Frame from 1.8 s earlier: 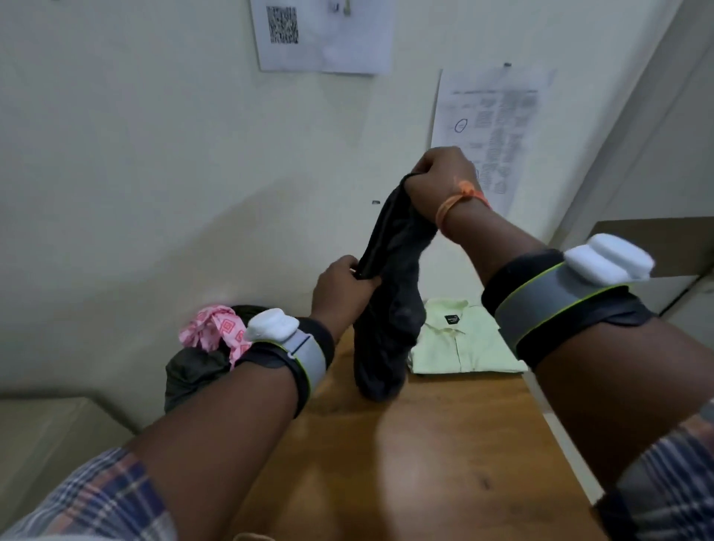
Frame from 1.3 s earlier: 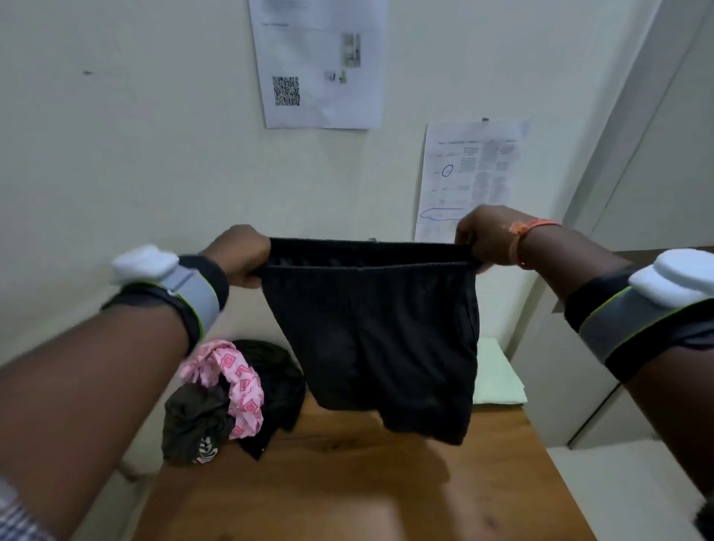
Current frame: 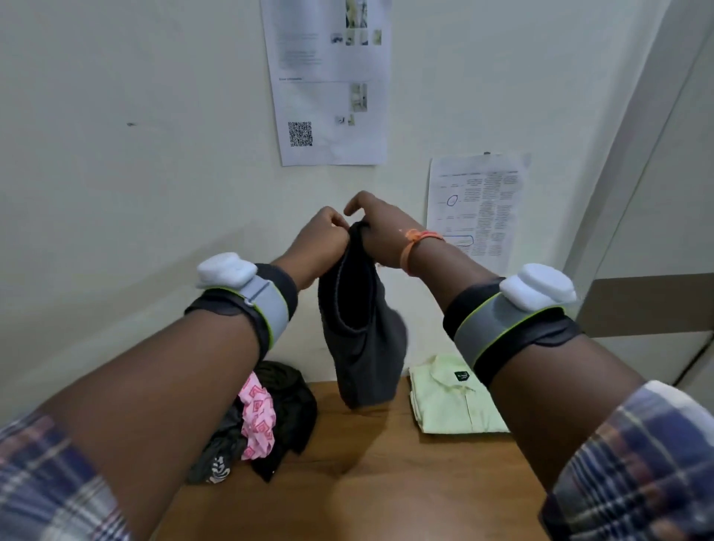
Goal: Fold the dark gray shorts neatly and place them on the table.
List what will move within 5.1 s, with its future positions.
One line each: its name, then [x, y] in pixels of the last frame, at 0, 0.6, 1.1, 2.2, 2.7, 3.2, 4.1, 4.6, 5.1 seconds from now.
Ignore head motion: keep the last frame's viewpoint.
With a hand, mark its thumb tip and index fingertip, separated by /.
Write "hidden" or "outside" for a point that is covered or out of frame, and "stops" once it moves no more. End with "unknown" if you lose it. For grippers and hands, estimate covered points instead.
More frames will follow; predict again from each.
dark gray shorts: [361, 323] [329, 365] [330, 341] [371, 359] [369, 407] [353, 396] [355, 495] [365, 488] [366, 494]
left hand: [341, 239]/[350, 231] [307, 242]/[316, 245] [302, 233]/[316, 221] [333, 306]/[353, 269] [332, 331]/[331, 323] [316, 439]/[326, 423] outside/[327, 530] outside/[358, 527] outside
right hand: [364, 227]/[348, 215] [356, 298]/[353, 248] [348, 306]/[357, 305] [402, 299]/[387, 257] [394, 319]/[400, 306] [399, 432]/[398, 426] outside/[400, 534] outside/[376, 539] outside

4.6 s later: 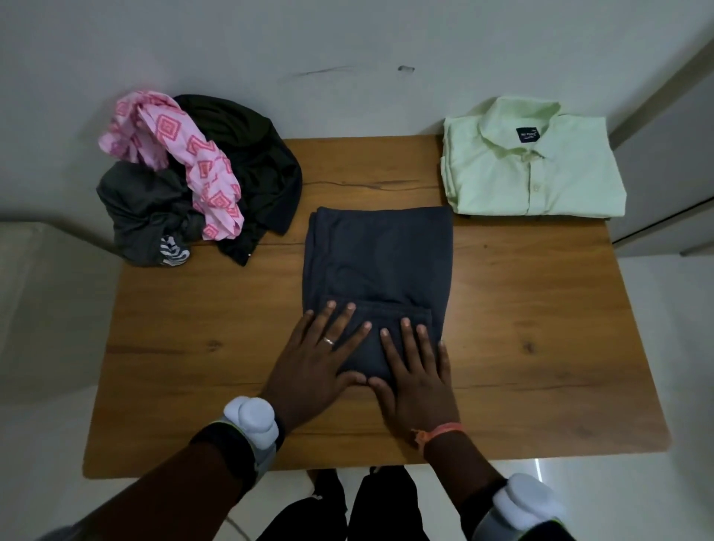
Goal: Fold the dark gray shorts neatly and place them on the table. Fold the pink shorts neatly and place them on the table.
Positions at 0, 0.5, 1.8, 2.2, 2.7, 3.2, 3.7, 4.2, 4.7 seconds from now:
dark gray shorts: [378, 284] [378, 291] [382, 314] [518, 282] [537, 266] [523, 261] stops
pink patterned shorts: [190, 154] [190, 154] [190, 154] [190, 154] [190, 154] [190, 154] [180, 142] [237, 152] [287, 208]
left hand: [367, 372]/[366, 321] [327, 373]/[340, 338] [370, 283]/[350, 291] [507, 261]/[488, 264] [524, 286]/[521, 257] [363, 213]/[365, 200] [192, 183]/[200, 188] [164, 207]/[239, 255] [134, 9]/[196, 3]
right hand: [370, 375]/[387, 330] [427, 381]/[416, 350] [416, 301]/[435, 305] [558, 250]/[563, 260] [538, 262]/[550, 251] [429, 224]/[430, 224] [188, 174]/[222, 168] [73, 34]/[106, 29] [351, 232]/[370, 241]

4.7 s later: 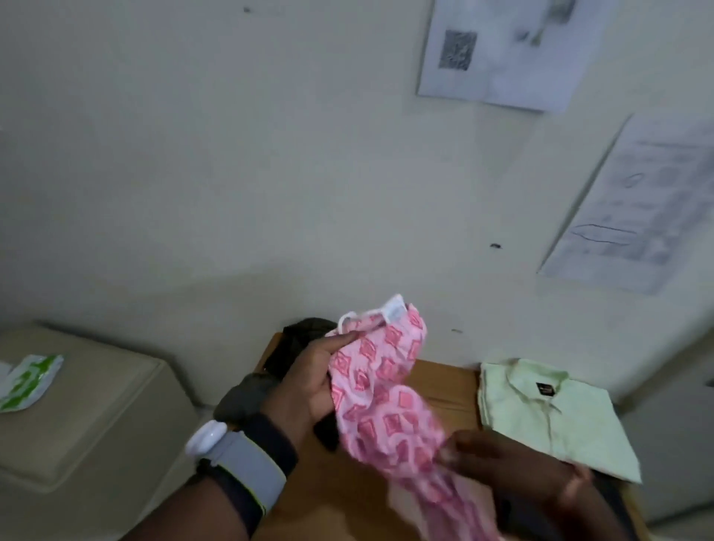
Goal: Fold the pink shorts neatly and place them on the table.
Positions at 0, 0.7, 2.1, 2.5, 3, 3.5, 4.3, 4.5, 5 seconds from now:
pink patterned shorts: [388, 418] [513, 358] [486, 358] [492, 359] hidden hidden [417, 507] outside [409, 511]
left hand: [364, 336]/[382, 332] [450, 241]/[446, 232] [498, 220]/[496, 216] [559, 187]/[587, 201] unknown
right hand: [440, 452]/[438, 454] [705, 307]/[685, 291] [588, 217]/[600, 235] [561, 201]/[572, 190] unknown

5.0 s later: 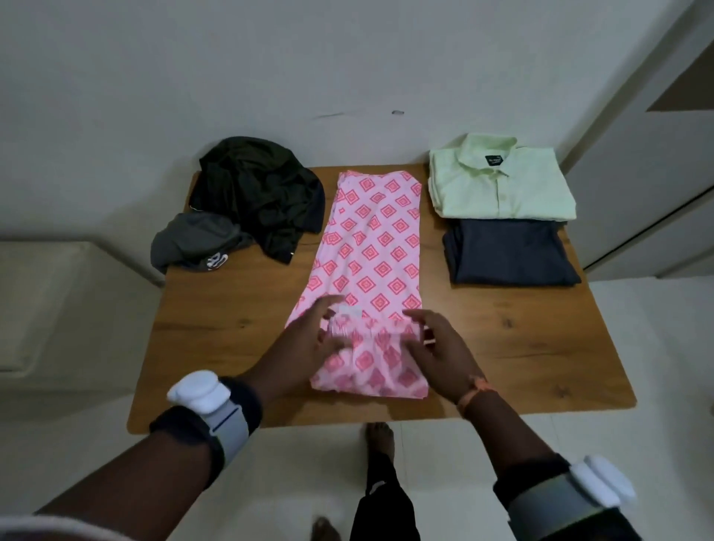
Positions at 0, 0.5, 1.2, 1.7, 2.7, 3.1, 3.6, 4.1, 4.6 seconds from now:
pink patterned shorts: [368, 284] [364, 282] [370, 247] [373, 251] [374, 293] [363, 295] [366, 314] [477, 354] [503, 199]
left hand: [351, 337]/[345, 298] [352, 385]/[349, 336] [335, 222]/[334, 220] [343, 253]/[331, 228] [322, 230]/[311, 210] [353, 287]/[341, 269] [355, 286]/[353, 286] [471, 326]/[467, 322] [500, 177]/[495, 173]
right hand: [403, 337]/[404, 314] [368, 383]/[382, 327] [422, 225]/[418, 224] [413, 250]/[427, 227] [434, 229]/[432, 226] [380, 284]/[401, 252] [398, 291]/[406, 293] [534, 326]/[527, 320] [568, 175]/[565, 174]

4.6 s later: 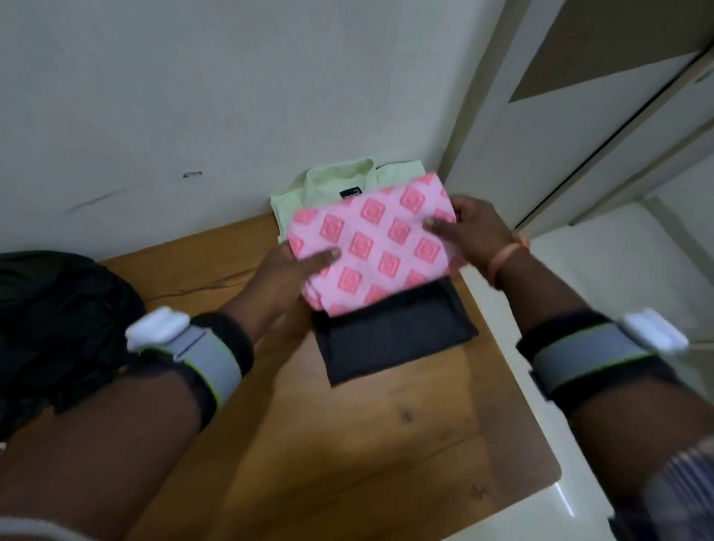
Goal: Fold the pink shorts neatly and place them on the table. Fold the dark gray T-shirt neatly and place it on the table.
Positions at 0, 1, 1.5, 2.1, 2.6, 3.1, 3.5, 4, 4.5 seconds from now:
pink patterned shorts: [374, 243] [385, 326] [381, 324] [401, 294] stops
dark gray T-shirt: outside outside outside outside [49, 383] [8, 419] outside [24, 117] [21, 207]
left hand: [337, 257]/[336, 243] [352, 321]/[326, 293] [382, 335]/[374, 296] [259, 319]/[261, 286] outside outside unknown
right hand: [426, 225]/[425, 219] [435, 293]/[445, 282] [381, 319]/[388, 289] [300, 305]/[312, 292] outside outside unknown

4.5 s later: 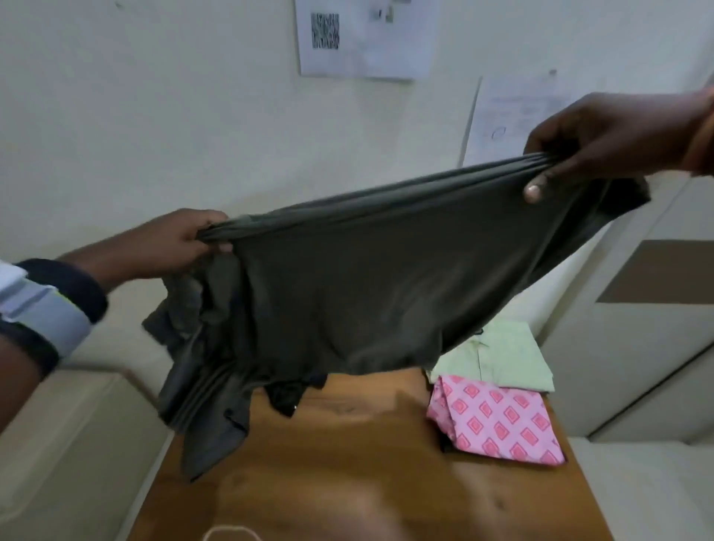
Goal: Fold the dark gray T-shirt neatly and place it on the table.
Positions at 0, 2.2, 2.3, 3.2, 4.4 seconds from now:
dark gray T-shirt: [363, 290] hidden [315, 498] [325, 464] hidden

